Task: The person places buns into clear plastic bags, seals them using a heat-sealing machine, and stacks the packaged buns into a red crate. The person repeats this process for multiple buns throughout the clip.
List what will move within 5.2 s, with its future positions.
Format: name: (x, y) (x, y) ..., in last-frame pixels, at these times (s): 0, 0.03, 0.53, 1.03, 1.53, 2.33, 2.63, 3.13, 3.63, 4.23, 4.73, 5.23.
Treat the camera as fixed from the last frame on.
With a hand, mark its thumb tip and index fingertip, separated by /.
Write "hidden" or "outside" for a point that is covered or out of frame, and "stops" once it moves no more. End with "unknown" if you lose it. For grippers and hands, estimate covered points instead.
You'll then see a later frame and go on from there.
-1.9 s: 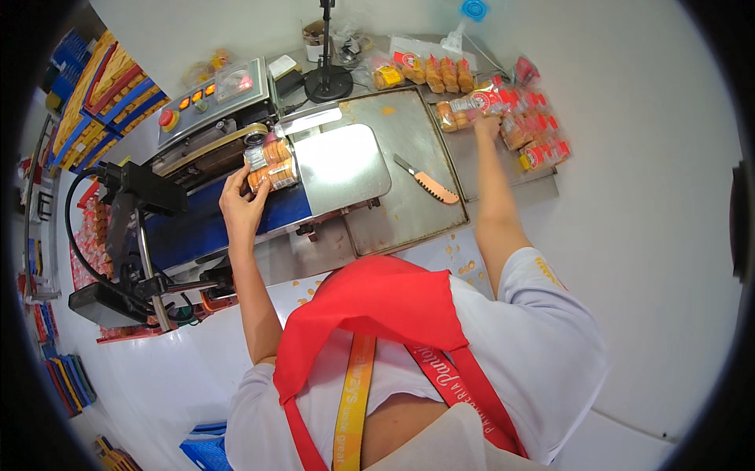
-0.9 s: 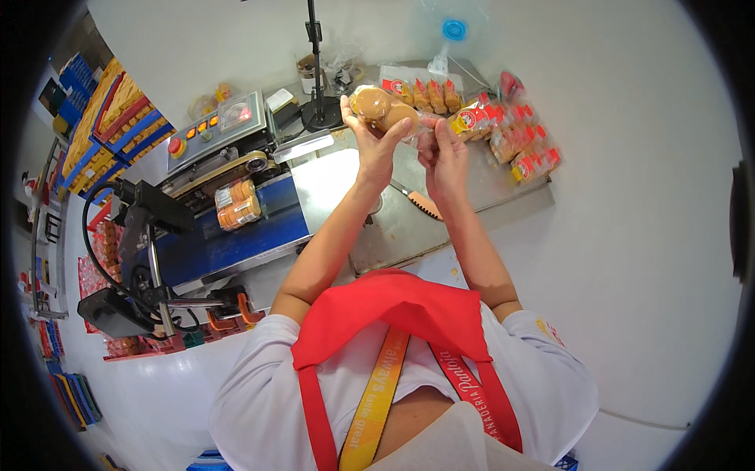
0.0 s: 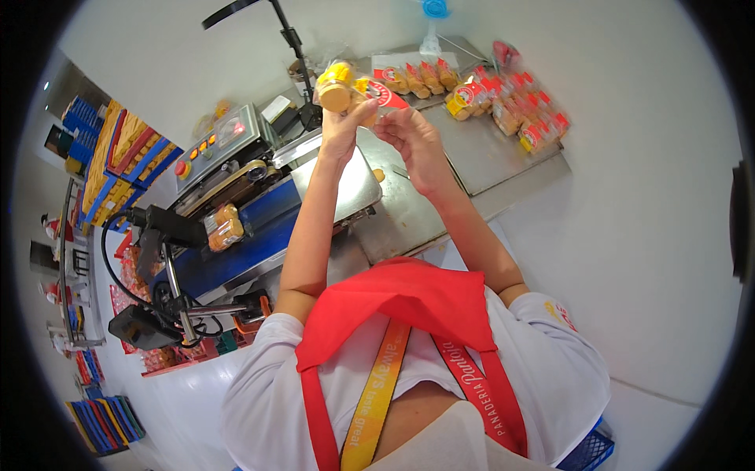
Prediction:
clear bag of buns with red and yellow label: (352, 92) (354, 93) (462, 136) stops
clear bag of buns with red and yellow label: (511, 115) (511, 115) (511, 115) (508, 115) (405, 109) (315, 140) (289, 138) (305, 161) (305, 176) (308, 179) (311, 170) (294, 181)
left hand: (374, 105)/(358, 83) (378, 106)/(360, 84) (362, 135)/(345, 116) (375, 151)/(364, 133) (415, 123)/(399, 94) (285, 131)/(318, 115) (276, 138)/(280, 119) (299, 161)/(285, 152) (288, 163)/(289, 160) (285, 154)/(279, 154) (288, 154)/(289, 148) (296, 192)/(279, 172)
right hand: (400, 112)/(385, 107) (402, 111)/(389, 108) (471, 138)/(468, 144) (501, 101)/(506, 98) (424, 82)/(433, 85) (342, 114)/(342, 82) (326, 124)/(332, 91) (325, 147)/(328, 140) (319, 143)/(319, 142) (317, 136)/(321, 132) (313, 138)/(315, 136) (280, 173)/(287, 164)

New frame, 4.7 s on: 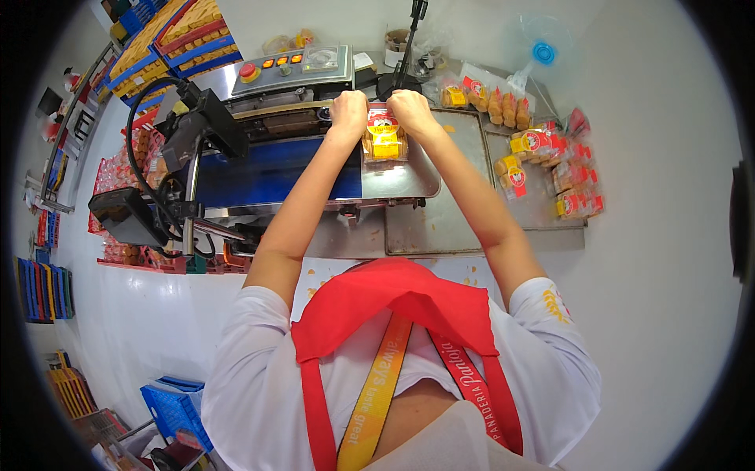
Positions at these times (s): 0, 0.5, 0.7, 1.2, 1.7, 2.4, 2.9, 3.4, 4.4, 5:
clear bag of buns with red and yellow label: (383, 138) (373, 136) (360, 144) (357, 139) (197, 181) stops
clear bag of buns with red and yellow label: (571, 175) (571, 175) (571, 175) (571, 175) (515, 148) (431, 116) (418, 127) (432, 129) (456, 99) (408, 107)
left hand: (360, 111)/(363, 107) (358, 151)/(349, 124) (340, 156)/(333, 128) (322, 158)/(315, 132) (463, 186)/(474, 140) (411, 116)/(433, 119) (403, 104)/(413, 112) (437, 110)/(432, 107) (453, 93)/(444, 86) (400, 115)/(384, 92)
right hand: (393, 109)/(394, 108) (348, 125)/(356, 120) (330, 129)/(343, 123) (575, 197)/(577, 196) (533, 137)/(536, 147) (467, 80)/(489, 53) (457, 88)/(455, 96) (473, 115)/(472, 120) (484, 104)/(484, 99) (411, 125)/(433, 99)

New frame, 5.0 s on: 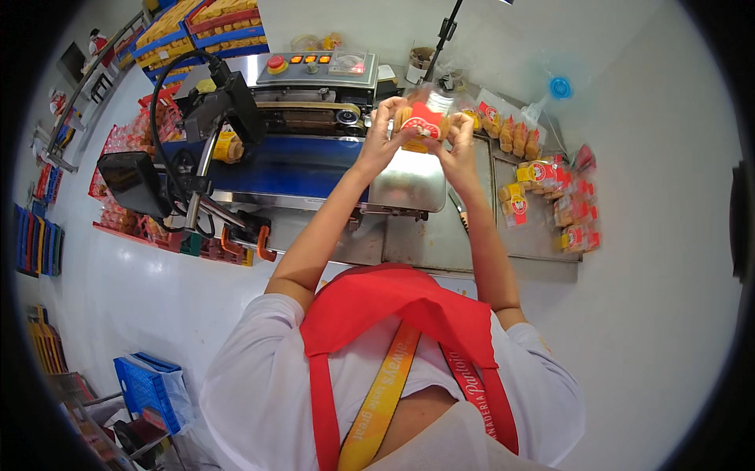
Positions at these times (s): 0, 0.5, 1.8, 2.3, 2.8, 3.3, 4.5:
clear bag of buns with red and yellow label: (422, 121) (423, 135) (466, 113) (444, 117) (414, 144) (409, 149) (394, 158)
left hand: (414, 128)/(401, 104) (411, 137)/(408, 118) (470, 112)/(466, 108) (431, 121)/(434, 107) (403, 132)/(395, 126) (396, 124)/(398, 121) (374, 123)/(378, 119)
right hand: (423, 139)/(447, 117) (443, 138)/(452, 137) (476, 144)/(480, 134) (456, 121)/(496, 101) (433, 139)/(439, 137) (433, 127)/(429, 128) (383, 133)/(386, 127)

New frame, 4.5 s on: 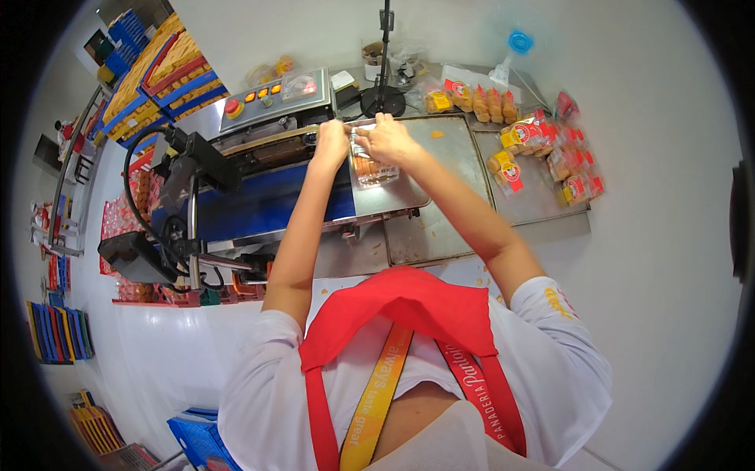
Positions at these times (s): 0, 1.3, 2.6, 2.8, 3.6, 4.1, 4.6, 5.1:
clear bag of buns with red and yellow label: (374, 162) (320, 162) (264, 178) stops
clear bag of buns with red and yellow label: (580, 187) (570, 174) (379, 137) (365, 148) (376, 148) (381, 151) (381, 162) (379, 159)
left hand: (345, 134)/(348, 128) (339, 159)/(333, 136) (370, 143)/(357, 124) (345, 138)/(354, 131) (362, 140)/(354, 134) (358, 144)/(355, 142) stops
right hand: (356, 142)/(358, 134) (574, 160)/(576, 157) (387, 148)/(406, 122) (371, 167)/(393, 126) (390, 143)/(399, 133) (398, 132)/(397, 129) stops

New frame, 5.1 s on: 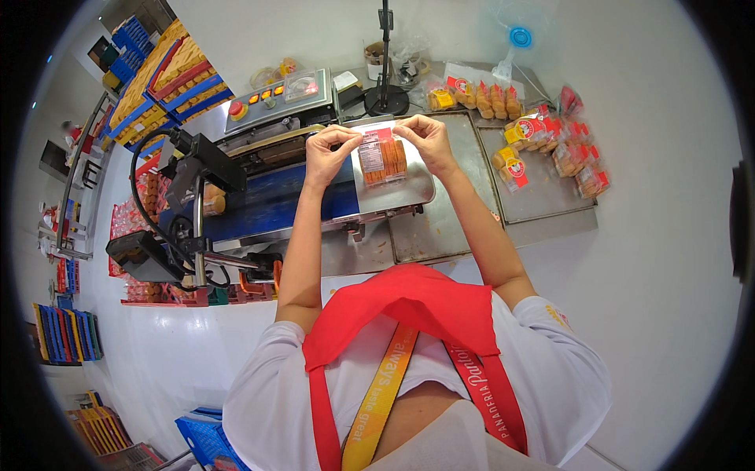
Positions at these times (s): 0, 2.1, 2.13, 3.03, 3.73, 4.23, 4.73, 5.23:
clear bag of buns with red and yellow label: (381, 157) (339, 163) (335, 165) (226, 198) stops
clear bag of buns with red and yellow label: (571, 157) (571, 157) (573, 151) (489, 117) (386, 117) (386, 140) (385, 152) (387, 154)
left hand: (360, 140)/(359, 138) (320, 186)/(308, 160) (319, 186)/(307, 160) (480, 140)/(468, 102) (372, 130)/(361, 112) (365, 135)/(365, 132) (365, 139)/(366, 139) (376, 149)/(364, 127)
right hand: (398, 130)/(397, 130) (538, 132)/(542, 128) (560, 143)/(563, 138) (492, 81)/(491, 92) (398, 136)/(420, 108) (402, 129)/(400, 126) stops

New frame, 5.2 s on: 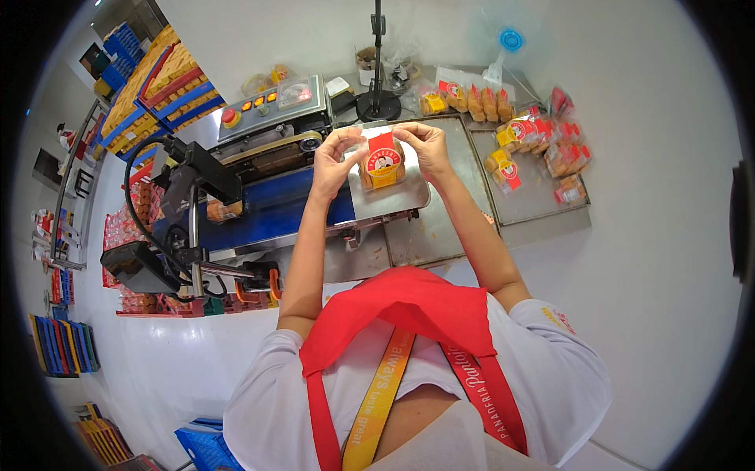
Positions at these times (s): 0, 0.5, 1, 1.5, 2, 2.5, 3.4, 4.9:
clear bag of buns with red and yellow label: (382, 159) (389, 162) (388, 160) (392, 163) (389, 165) (380, 153) (391, 174) (385, 153)
left hand: (371, 154)/(358, 133) (393, 176)/(379, 131) (391, 179)/(380, 134) (394, 179)/(383, 139) (392, 181)/(381, 141) (387, 168)/(372, 131) (389, 195)/(388, 146) (383, 154)/(362, 130)
right hand: (397, 132)/(395, 131) (384, 133)/(386, 127) (406, 101)/(416, 99) (408, 132)/(417, 127) (390, 127)/(399, 124) (421, 129)/(416, 122) (411, 144)/(392, 144) (403, 142)/(402, 137)

